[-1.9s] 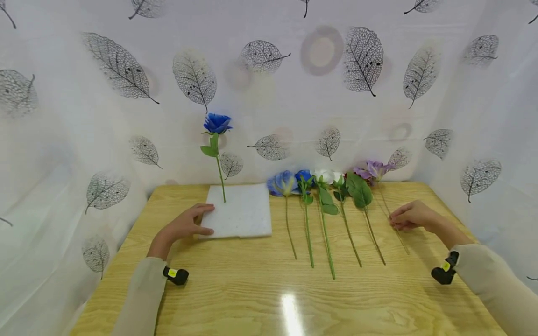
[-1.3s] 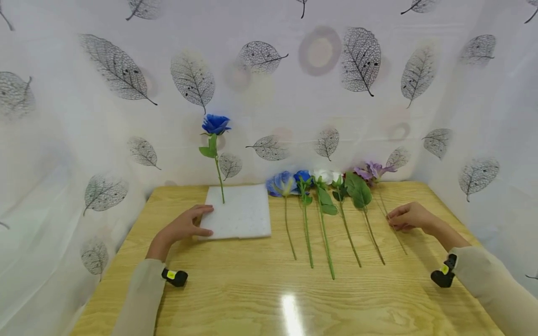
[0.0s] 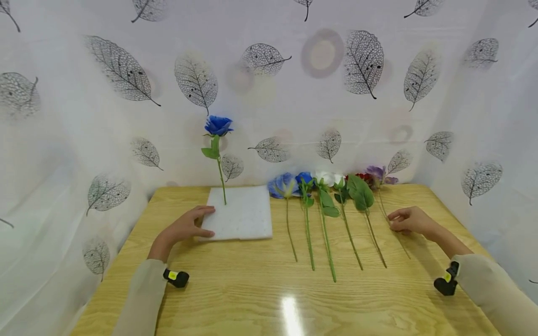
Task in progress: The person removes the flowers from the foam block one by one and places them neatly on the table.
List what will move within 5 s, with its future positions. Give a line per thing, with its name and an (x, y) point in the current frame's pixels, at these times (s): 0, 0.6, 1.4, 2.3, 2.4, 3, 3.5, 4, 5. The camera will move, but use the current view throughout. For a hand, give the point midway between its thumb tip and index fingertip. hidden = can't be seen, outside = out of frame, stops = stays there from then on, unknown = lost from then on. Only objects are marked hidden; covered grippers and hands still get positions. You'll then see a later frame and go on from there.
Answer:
right hand: (390, 223) (388, 216) (326, 188) (241, 182) (237, 184) (225, 190) (221, 191) stops

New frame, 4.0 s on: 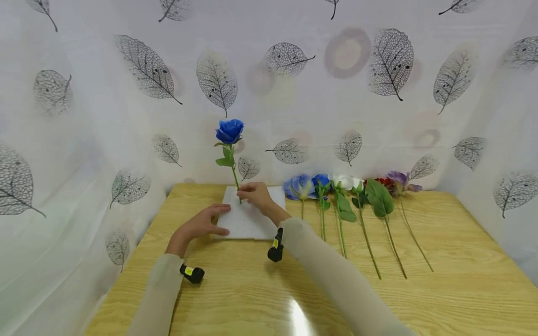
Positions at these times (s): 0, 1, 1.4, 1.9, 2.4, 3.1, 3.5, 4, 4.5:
blue rose with a leafy stem: (232, 160) (232, 159) (231, 159) (228, 158) (228, 156) (226, 149) (227, 159) (233, 165) (254, 172)
right hand: (237, 191) (236, 191) (236, 190) (235, 189) (235, 187) (231, 182) (236, 191) (246, 198) (268, 205)

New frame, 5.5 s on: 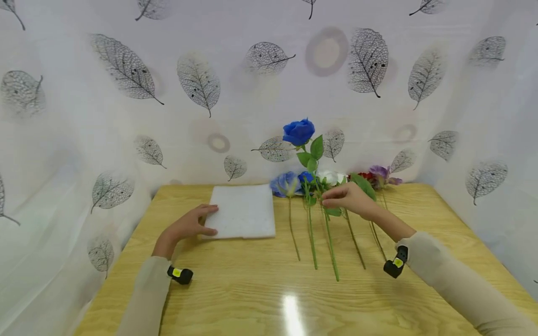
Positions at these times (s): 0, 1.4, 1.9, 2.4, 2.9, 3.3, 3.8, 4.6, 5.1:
blue rose with a leafy stem: (310, 165) (411, 176) (422, 188) (421, 193) (418, 199) (417, 202) (413, 205) stops
right hand: (322, 201) (419, 212) (428, 221) (432, 227) (432, 231) (435, 234) (431, 235) (428, 237) (426, 236)

